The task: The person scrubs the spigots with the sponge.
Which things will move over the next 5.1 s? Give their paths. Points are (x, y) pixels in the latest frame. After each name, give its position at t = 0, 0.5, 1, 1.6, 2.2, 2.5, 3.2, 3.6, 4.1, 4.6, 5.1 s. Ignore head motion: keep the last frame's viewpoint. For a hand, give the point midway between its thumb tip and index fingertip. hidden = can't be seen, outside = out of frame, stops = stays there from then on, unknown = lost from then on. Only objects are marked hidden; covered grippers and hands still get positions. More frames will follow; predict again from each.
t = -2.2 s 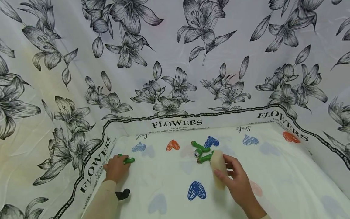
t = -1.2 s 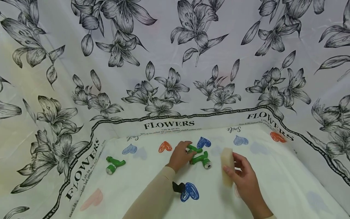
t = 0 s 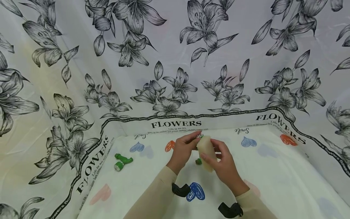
cream sponge: (206, 151) (213, 149) (204, 155) (209, 154) (204, 158) (204, 158) (213, 154) (207, 158) (208, 158) (208, 158) (213, 156)
green spigot: (200, 139) (201, 148) (198, 140) (199, 151) (198, 144) (198, 144) (201, 151) stops
left hand: (197, 135) (196, 137) (194, 137) (195, 140) (194, 139) (193, 138) (197, 142) (196, 141) (190, 140) (191, 145) (191, 146)
right hand: (203, 148) (209, 143) (200, 150) (205, 150) (200, 153) (199, 154) (209, 150) (204, 154) (204, 153) (206, 153) (211, 150)

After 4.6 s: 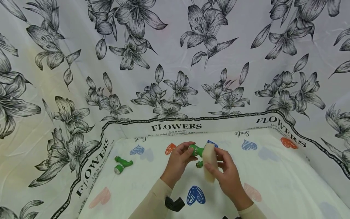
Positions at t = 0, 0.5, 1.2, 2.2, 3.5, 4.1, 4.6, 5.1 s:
cream sponge: (209, 161) (214, 158) (211, 159) (211, 159) (209, 161) (217, 158) (211, 160) (211, 159)
green spigot: (199, 151) (200, 153) (199, 153) (198, 153) (197, 154) (201, 157) (198, 154) (203, 158)
left hand: (191, 147) (191, 149) (191, 149) (191, 149) (190, 150) (192, 152) (191, 151) (202, 162)

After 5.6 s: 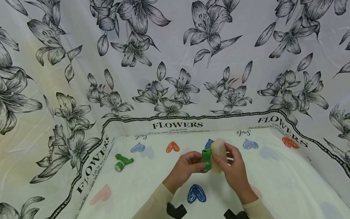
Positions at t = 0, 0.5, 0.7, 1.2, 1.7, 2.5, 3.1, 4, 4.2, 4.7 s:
cream sponge: (218, 155) (212, 158) (208, 159) (209, 159) (216, 155) (209, 159) (215, 157) (209, 161) stops
green spigot: (207, 158) (204, 157) (201, 150) (201, 153) (205, 159) (201, 153) (206, 160) (200, 152) (198, 149) (200, 149)
left hand: (203, 163) (202, 162) (200, 160) (200, 161) (202, 164) (201, 162) (203, 165) (200, 160) (198, 156) (198, 156)
right hand: (216, 150) (210, 153) (205, 155) (206, 155) (213, 150) (205, 155) (213, 152) (206, 157) stops

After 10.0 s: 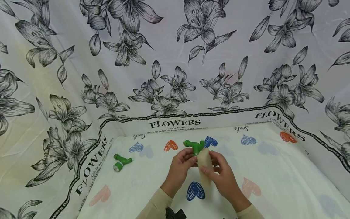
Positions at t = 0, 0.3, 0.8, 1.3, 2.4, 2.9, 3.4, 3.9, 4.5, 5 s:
cream sponge: (205, 164) (207, 161) (206, 162) (202, 162) (203, 163) (207, 160) (203, 163) (205, 160) (204, 164) (213, 163)
green spigot: (196, 147) (198, 149) (192, 150) (188, 152) (189, 153) (191, 154) (189, 153) (189, 154) (161, 148) (129, 174)
left hand: (194, 154) (194, 155) (190, 151) (188, 151) (187, 151) (188, 153) (186, 152) (186, 153) (161, 146) (126, 170)
right hand: (201, 159) (203, 157) (203, 159) (199, 158) (201, 158) (204, 155) (200, 158) (201, 156) (201, 160) (210, 159)

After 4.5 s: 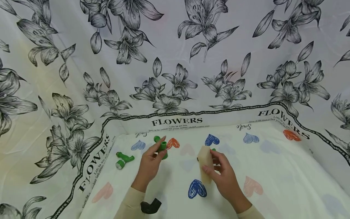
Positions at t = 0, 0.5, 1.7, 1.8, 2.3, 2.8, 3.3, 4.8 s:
cream sponge: (205, 162) (214, 162) (230, 160) (233, 160) (248, 165) (247, 165) (241, 166) (213, 163)
green spigot: (162, 146) (131, 172) (131, 176) stops
left hand: (162, 145) (128, 168) (138, 154) (145, 148) (189, 132) (216, 154) (217, 165) (202, 149)
right hand: (202, 159) (211, 158) (228, 155) (231, 155) (247, 159) (246, 160) (240, 160) (210, 162)

